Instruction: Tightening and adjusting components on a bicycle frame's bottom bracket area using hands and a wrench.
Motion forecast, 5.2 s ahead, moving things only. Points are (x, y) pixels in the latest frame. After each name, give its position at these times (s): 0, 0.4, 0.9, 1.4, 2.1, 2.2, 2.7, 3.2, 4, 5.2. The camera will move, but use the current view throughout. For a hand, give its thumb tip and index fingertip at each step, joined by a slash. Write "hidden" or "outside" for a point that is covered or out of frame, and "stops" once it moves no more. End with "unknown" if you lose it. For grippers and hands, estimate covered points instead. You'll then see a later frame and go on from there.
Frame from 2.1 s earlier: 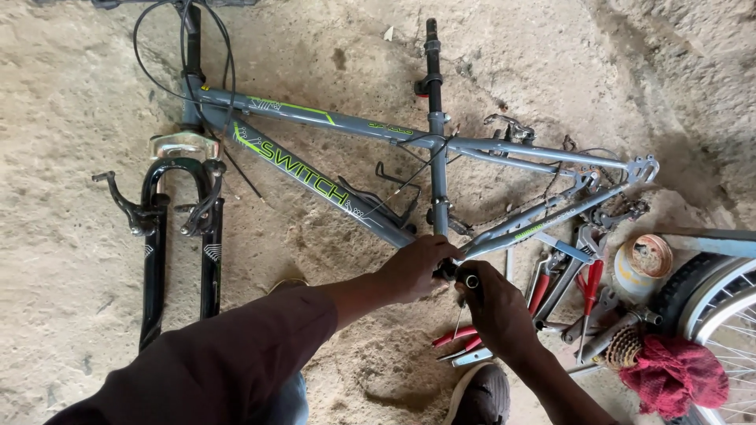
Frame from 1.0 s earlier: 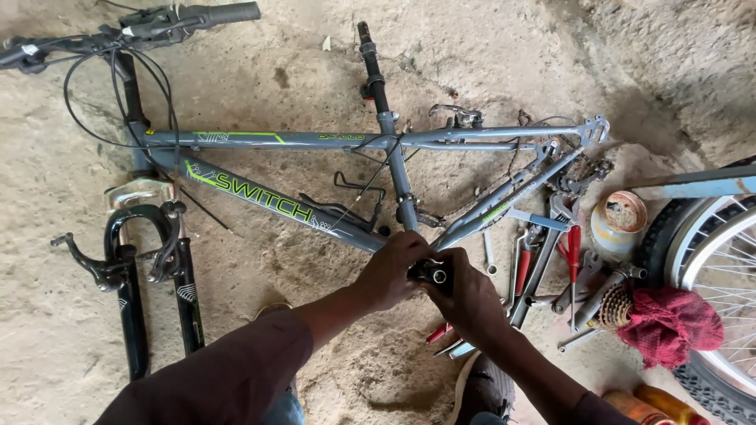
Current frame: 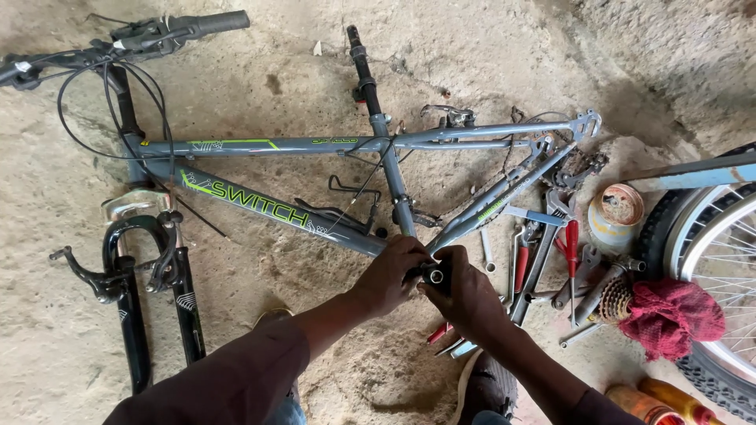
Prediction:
socket wrench with black wrapped handle: (437, 279) (438, 279) (435, 281) (435, 281) (444, 298) (438, 302) (435, 302) (408, 299) (452, 284) (453, 292)
black crank arm: (415, 273) (414, 272) (410, 271) (404, 271) (392, 274) (391, 278) (396, 285) (394, 301) (396, 286) (392, 280)
left hand: (421, 283)/(431, 267) (423, 277)/(429, 267) (416, 279)/(423, 259) (413, 278)/(411, 259) (382, 270)/(376, 286) (381, 267)/(381, 277) (388, 296)/(389, 306) (391, 302)/(402, 315) (383, 294)/(378, 318) (379, 287)/(377, 296)
right hand: (419, 288)/(435, 260) (419, 287)/(435, 260) (418, 286)/(431, 265) (420, 280)/(426, 271) (442, 314)/(450, 305) (429, 326)/(438, 307) (422, 319)/(427, 312) (402, 313)/(397, 315) (461, 292)/(452, 290) (457, 297)/(466, 304)

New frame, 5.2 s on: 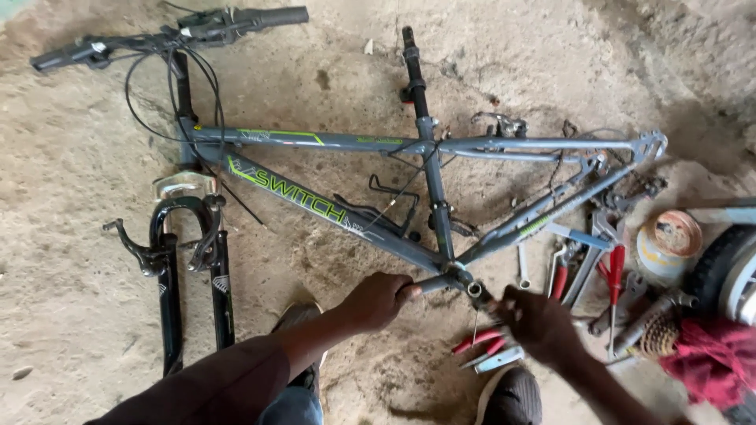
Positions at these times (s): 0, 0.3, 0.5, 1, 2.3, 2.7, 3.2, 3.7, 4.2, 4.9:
socket wrench with black wrapped handle: (490, 305) (449, 310) (448, 309) (431, 308) (424, 301) (424, 281) (422, 280) (416, 273) (443, 244) (477, 280)
black crank arm: (428, 286) (424, 304) (421, 306) (411, 314) (406, 312) (412, 318) (425, 312) (429, 303) (448, 312) (438, 278)
left hand: (415, 291)/(411, 300) (398, 280)/(419, 317) (406, 296)/(415, 320) (401, 315)/(399, 318) (398, 308)/(398, 318) (436, 365)/(423, 320) (400, 283)/(415, 308) (397, 277)/(405, 287) (436, 228)/(441, 228) (442, 291)/(441, 275)
right hand: (493, 311)/(500, 319) (402, 374)/(390, 343) (416, 368)/(425, 363) (428, 347)/(415, 338) (413, 326)/(408, 327) (408, 278)/(404, 302) (442, 330)/(454, 341) (435, 301)/(406, 301) (456, 321)/(430, 340) (484, 298)/(470, 264)

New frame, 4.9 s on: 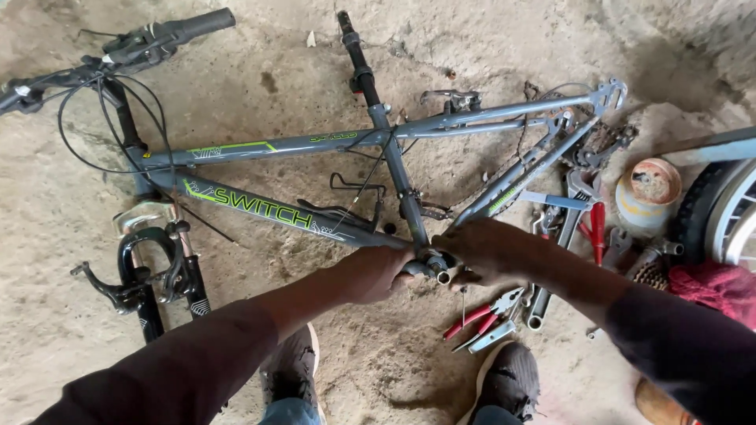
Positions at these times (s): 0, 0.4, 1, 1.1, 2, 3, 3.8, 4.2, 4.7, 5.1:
socket wrench with black wrapped handle: (450, 262) (458, 264) (448, 292) (459, 289) (452, 250) (456, 283) (450, 254) (453, 259) (411, 293) (461, 265)
black crank arm: (410, 268) (410, 263) (417, 281) (422, 282) (415, 245) (408, 261) stops
left hand: (413, 280)/(412, 264) (414, 268)/(402, 272) (415, 279)/(413, 301) (411, 280)/(408, 298) (372, 226)/(362, 231) (401, 268)/(400, 255) (374, 255)/(373, 250) (363, 245)/(356, 254) (404, 262)/(406, 245) (402, 271)/(394, 252)
right hand: (457, 280)/(438, 249) (448, 275)/(446, 262) (426, 273)/(438, 302) (433, 281)/(452, 297) (452, 251)/(445, 239) (435, 275)/(439, 270) (442, 270)/(429, 240) (432, 270)/(447, 249) (426, 257)/(408, 277) (443, 269)/(450, 260)

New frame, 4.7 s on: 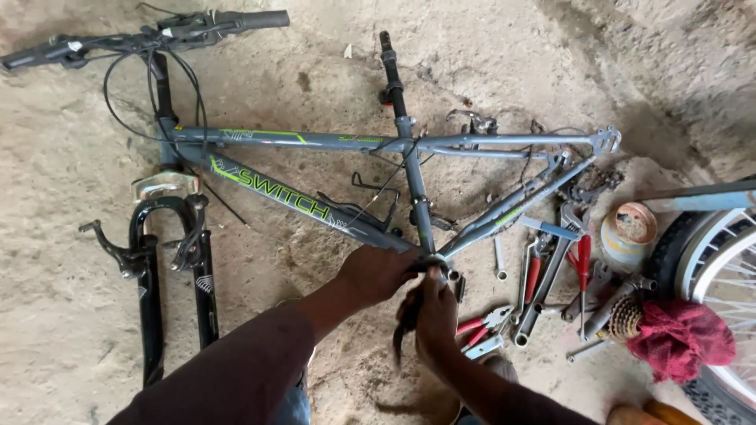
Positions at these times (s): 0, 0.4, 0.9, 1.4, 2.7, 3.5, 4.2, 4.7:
socket wrench with black wrapped handle: (419, 301) (471, 281) (456, 265) (461, 287) (460, 267) (461, 288) (464, 290) (459, 268)
left hand: (418, 269)/(421, 254) (413, 278)/(406, 260) (400, 268)/(397, 257) (395, 263)/(415, 253) (411, 279)/(408, 261) (394, 264)/(410, 253) (415, 282)/(404, 270) (405, 279)/(413, 267)
right hand: (438, 268)/(418, 285) (454, 281)/(460, 275) (457, 268)/(447, 256) (447, 280)/(459, 284) (459, 279)/(451, 255) (438, 288)/(453, 293) (444, 288)/(455, 289) (455, 285)/(451, 253)

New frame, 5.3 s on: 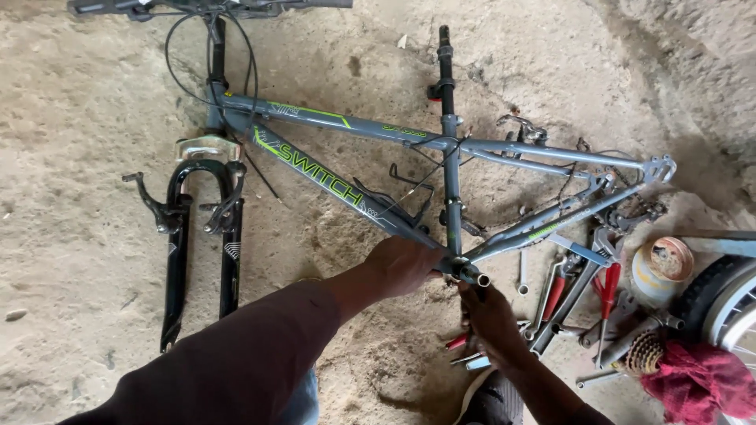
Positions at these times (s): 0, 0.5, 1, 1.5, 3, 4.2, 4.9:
socket wrench with black wrapped handle: (481, 293) (456, 297) (492, 285) (490, 269) (488, 294) (494, 310) (493, 282)
black crank arm: (443, 267) (439, 268) (444, 271) (443, 272) (442, 270) (443, 284) (442, 265)
left hand: (421, 255)/(425, 250) (434, 276)/(426, 261) (434, 281)/(430, 263) (430, 277)/(429, 260) (433, 280)/(424, 264) (439, 290)/(425, 278) (422, 264)/(418, 255)
right hand: (461, 286)/(458, 299) (441, 284)/(437, 288) (482, 289)/(486, 281) (488, 280)/(488, 268) (471, 293)/(473, 297) (474, 309)/(483, 307) (491, 292)/(489, 273)

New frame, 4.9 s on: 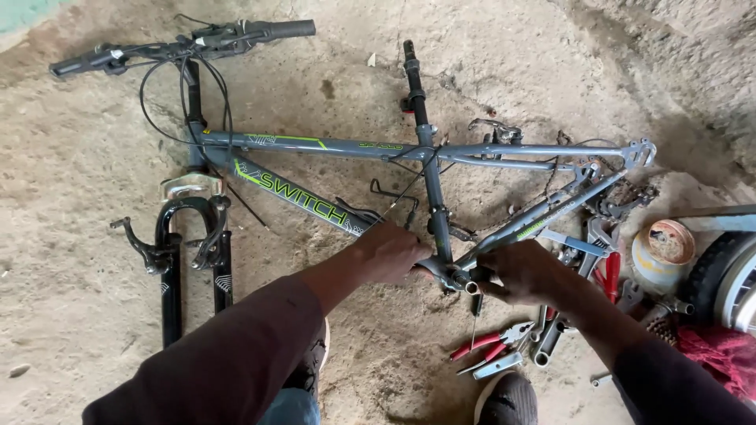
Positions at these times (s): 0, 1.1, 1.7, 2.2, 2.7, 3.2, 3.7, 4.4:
socket wrench with black wrapped handle: (482, 276) (462, 300) (457, 318) (469, 320) (464, 323) (459, 320) (458, 319) (477, 315)
black crank arm: (431, 266) (431, 288) (434, 300) (434, 294) (434, 297) (433, 296) (426, 296) (423, 305)
left hand: (411, 268)/(407, 259) (434, 297)/(418, 309) (429, 304)/(426, 326) (426, 300)/(415, 324) (426, 303)/(416, 326) (424, 301)/(419, 326) (421, 308)/(401, 312) (413, 262)/(441, 295)
right hand: (481, 287)/(477, 268) (453, 288)/(443, 308) (458, 306)/(445, 321) (466, 307)/(462, 327) (464, 303)/(454, 332) (457, 303)/(453, 329) (457, 300)/(443, 326) (488, 284)/(431, 280)

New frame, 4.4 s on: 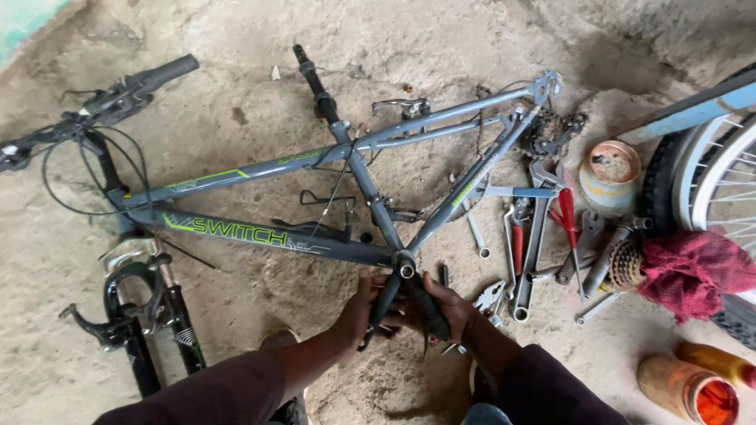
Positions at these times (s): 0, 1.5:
left hand: (357, 268)/(400, 289) (343, 276)/(388, 294)

